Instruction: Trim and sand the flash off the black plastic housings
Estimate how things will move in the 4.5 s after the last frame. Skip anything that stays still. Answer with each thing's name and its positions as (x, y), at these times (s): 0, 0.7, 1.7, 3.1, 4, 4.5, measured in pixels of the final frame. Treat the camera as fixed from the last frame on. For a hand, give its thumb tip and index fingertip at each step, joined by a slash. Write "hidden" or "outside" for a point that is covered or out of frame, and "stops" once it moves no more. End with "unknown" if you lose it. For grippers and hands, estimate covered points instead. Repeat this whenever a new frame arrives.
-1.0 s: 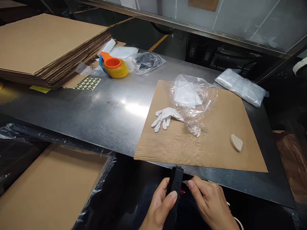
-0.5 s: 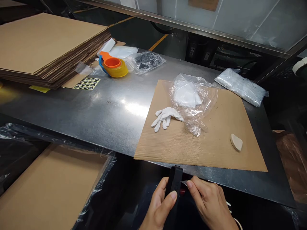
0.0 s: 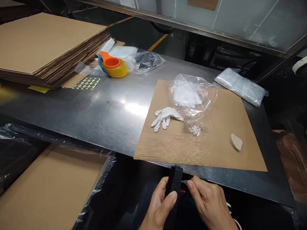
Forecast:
black plastic housing: (173, 191) (172, 188) hidden (171, 187) (169, 191) (168, 173)
cream-handled craft knife: (186, 183) (196, 183) (191, 180) (188, 194) (201, 170) (221, 148)
right hand: (190, 182)/(193, 196) (187, 181)/(187, 188) (179, 176)/(182, 183) (176, 174)/(174, 174) (191, 157)/(189, 155) (208, 150)/(209, 142)

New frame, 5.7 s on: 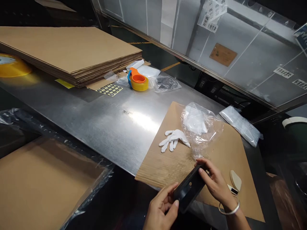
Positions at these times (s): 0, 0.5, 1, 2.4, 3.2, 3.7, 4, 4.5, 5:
black plastic housing: (190, 188) (191, 179) (191, 170) (198, 188) (195, 183) (187, 213) (177, 216) (178, 211) (174, 200)
small clear plastic bag: hidden (195, 122) (198, 124) (202, 176) (172, 163) (179, 168) (180, 173) (179, 172) (174, 167)
right hand: (200, 169)/(196, 162) (194, 127)/(196, 125) (203, 125)/(203, 123) (208, 179)/(207, 185) (195, 186)/(195, 194) (189, 212)/(181, 216) (184, 213)/(181, 224) (185, 209)/(182, 221) (182, 202)/(179, 207)

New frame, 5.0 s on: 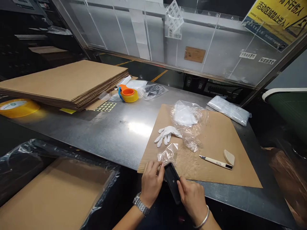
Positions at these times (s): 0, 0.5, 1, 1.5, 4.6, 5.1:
black plastic housing: (173, 182) (172, 173) (168, 166) (166, 157) hidden hidden
black plastic housing: hidden hidden hidden hidden (281, 120) (184, 161)
left hand: (163, 166)/(164, 167) (162, 171)/(165, 169) (163, 168)/(168, 165) (166, 173)/(168, 172) unknown
right hand: (180, 182)/(179, 187) (178, 170)/(180, 177) (173, 165)/(173, 169) (174, 160)/(174, 160) (290, 127)/(290, 119) (222, 150)/(223, 148)

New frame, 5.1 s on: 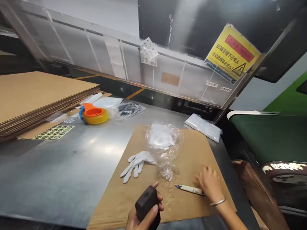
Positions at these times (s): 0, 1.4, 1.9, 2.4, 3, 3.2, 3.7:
black plastic housing: (148, 207) outside outside outside outside outside outside
left hand: (158, 202)/(157, 183) (134, 211)/(147, 200) (140, 226)/(158, 214) (141, 221)/(155, 210) (142, 217)/(151, 210) (132, 214)/(143, 207) (132, 211)/(141, 209)

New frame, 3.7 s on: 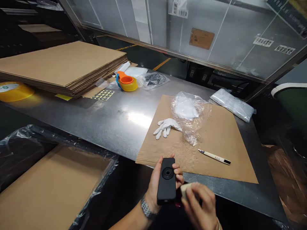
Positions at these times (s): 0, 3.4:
black plastic housing: (167, 180) (156, 169)
cream-handled craft knife: (215, 157) (168, 212)
beige wedge-shaped sanding block: (186, 190) (199, 159)
left hand: (167, 157)/(174, 157) (145, 158)/(152, 148)
right hand: (189, 196)/(186, 190) (160, 206)/(164, 229)

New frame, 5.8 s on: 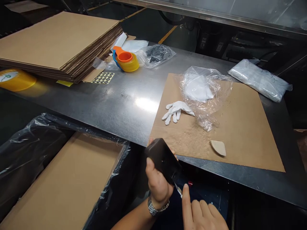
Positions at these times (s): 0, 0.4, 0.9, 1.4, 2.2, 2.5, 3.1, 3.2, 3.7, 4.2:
black plastic housing: (164, 162) (169, 160) (172, 162) (172, 164) (174, 165) (174, 165) (173, 163) (174, 163) (178, 162) (175, 163)
cream-handled craft knife: hidden (193, 186) (195, 192) (194, 192) (196, 189) (195, 188) (199, 204) (203, 193) (190, 206) (203, 184)
left hand: (150, 155)/(153, 139) (159, 147)/(176, 151) (163, 147)/(178, 152) (161, 148)/(174, 140) (166, 148)/(181, 157) (166, 147)/(181, 149) (163, 147)/(172, 137) (163, 147)/(174, 138) (168, 145)/(183, 153) (164, 148)/(176, 141)

